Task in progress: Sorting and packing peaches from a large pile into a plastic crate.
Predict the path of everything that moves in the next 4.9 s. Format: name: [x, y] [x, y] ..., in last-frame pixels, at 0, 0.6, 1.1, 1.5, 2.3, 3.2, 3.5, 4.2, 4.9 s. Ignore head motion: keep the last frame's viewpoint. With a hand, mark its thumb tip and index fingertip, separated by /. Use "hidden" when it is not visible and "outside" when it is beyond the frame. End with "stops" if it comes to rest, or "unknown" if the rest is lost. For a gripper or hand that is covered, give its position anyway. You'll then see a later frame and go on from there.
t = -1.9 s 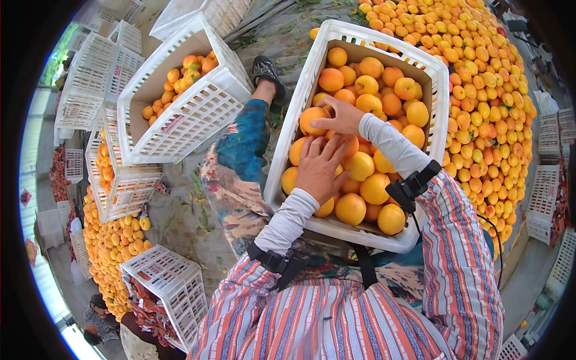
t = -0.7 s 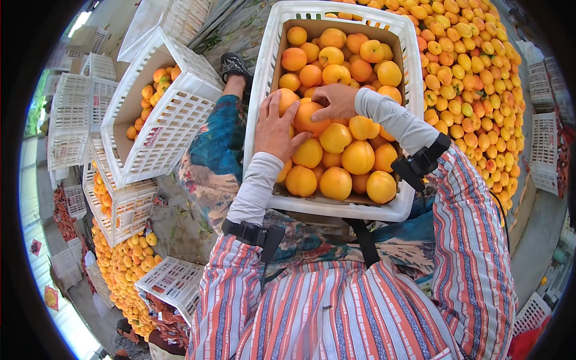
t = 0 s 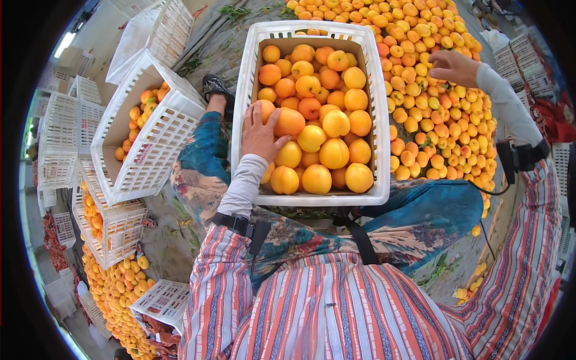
large yellow peach: hidden hidden hidden hidden hidden [476, 40] [476, 40] [472, 42] [467, 29]
left hand: [288, 137]/[279, 110] [277, 141]/[273, 113] [274, 147]/[267, 118] [273, 151]/[266, 121] [276, 150]/[267, 119] [294, 137]/[285, 105] [279, 144]/[271, 112] [277, 150]/[265, 119] [278, 150]/[269, 120]
right hand: [433, 76]/[431, 65] [421, 191]/[425, 184] [392, 161]/[392, 158] [373, 153]/[375, 155] [377, 151]/[383, 156] [368, 152]/[375, 160] [367, 149]/[373, 155] [466, 38]/[481, 44] [476, 35]/[459, 29]

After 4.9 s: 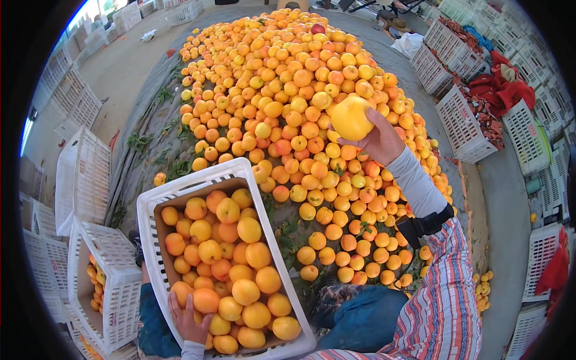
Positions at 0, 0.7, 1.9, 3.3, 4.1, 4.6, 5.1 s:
large yellow peach: [352, 118] [216, 279] stops
left hand: [210, 316]/[190, 297] [215, 309]/[195, 290] [214, 309]/[194, 291] [209, 306]/[190, 289] [198, 312]/[184, 293] [201, 315]/[179, 296] [201, 316]/[178, 295]
right hand: [371, 107]/[347, 103] [225, 250]/[231, 242] [228, 279]/[228, 255] [344, 229]/[348, 221] [341, 260]/[343, 257] [352, 200]/[364, 191] [365, 208]/[376, 201]

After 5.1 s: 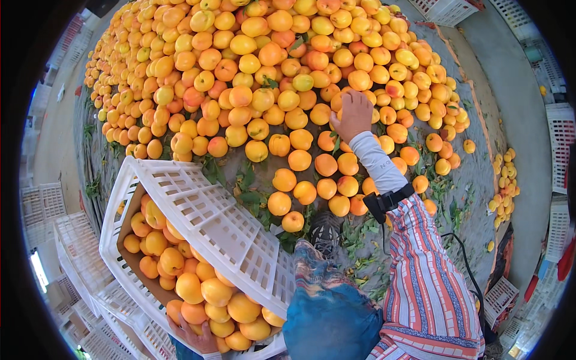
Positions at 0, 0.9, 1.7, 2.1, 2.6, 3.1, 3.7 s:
yellow-orange peach: hidden hidden hidden hidden [327, 76] [341, 79] [315, 119]
left hand: [206, 322]/[178, 312] [199, 295]/[175, 285] unknown
right hand: [331, 113]/[343, 99] [320, 92]/[331, 83] [310, 81]/[324, 80] [320, 87]/[330, 82] [331, 78]/[331, 69] [338, 93]/[349, 66] [316, 131]/[318, 98]

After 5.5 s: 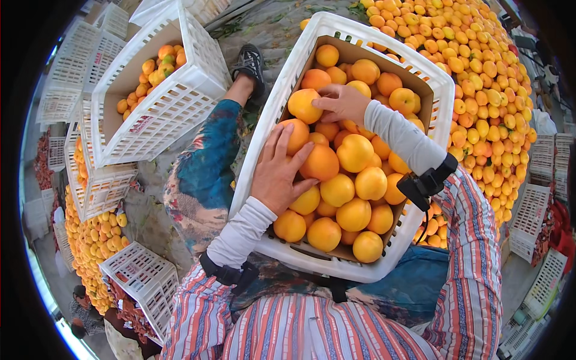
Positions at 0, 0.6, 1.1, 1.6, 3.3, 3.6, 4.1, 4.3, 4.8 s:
golden yellow peach: hidden [356, 121] hidden hidden [356, 119] [363, 119] [353, 116] [346, 115] [336, 120]
right hand: [313, 98]/[316, 98] [305, 95]/[321, 88] [298, 116]/[300, 85] [306, 110]/[311, 89] [345, 122]/[364, 108] [368, 122]/[372, 109] [348, 122]/[363, 107] [345, 117]/[349, 113] [344, 125]/[339, 111]

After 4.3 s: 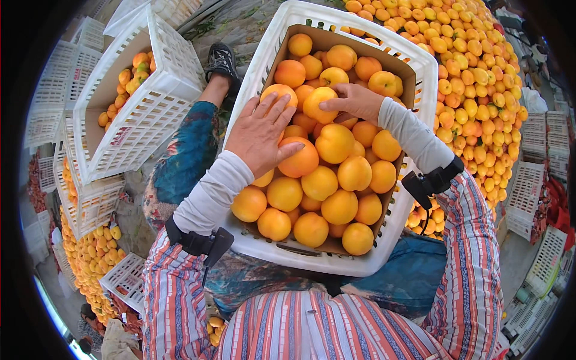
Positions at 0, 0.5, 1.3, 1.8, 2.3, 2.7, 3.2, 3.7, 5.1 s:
golden yellow peach: [321, 104] [311, 110] [304, 117] [302, 119] [300, 119] [293, 120] [306, 120] stops
blushed yellow peach: [383, 85] [383, 85] [383, 85] [383, 85] [383, 85] [383, 85] [383, 85] [377, 82] [277, 71]
right hand: [319, 107]/[325, 101] [318, 114]/[314, 101] [300, 127]/[304, 110] [299, 124]/[305, 113] [299, 117]/[302, 114] [288, 120]/[301, 111] [294, 123]/[305, 109] [368, 86]/[385, 72] [268, 78]/[296, 73]

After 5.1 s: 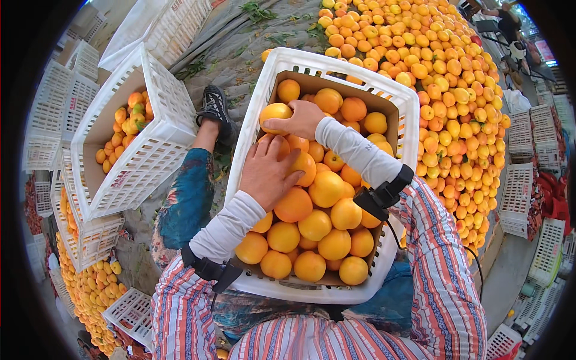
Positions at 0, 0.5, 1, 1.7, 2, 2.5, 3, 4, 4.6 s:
left hand: [300, 173]/[297, 149] [305, 171]/[303, 146] [305, 172]/[302, 147] [307, 171]/[304, 146] [306, 172]/[303, 147] [306, 172]/[303, 149] [306, 172]/[303, 147] [299, 170]/[291, 130] [287, 166]/[279, 133]
right hand: [267, 125]/[292, 116] [287, 122]/[292, 113] [290, 121]/[287, 104] [290, 113]/[294, 104] [281, 115]/[290, 106] [282, 121]/[296, 97] [281, 113]/[293, 98] [288, 86]/[286, 102] [458, 179]/[446, 181]

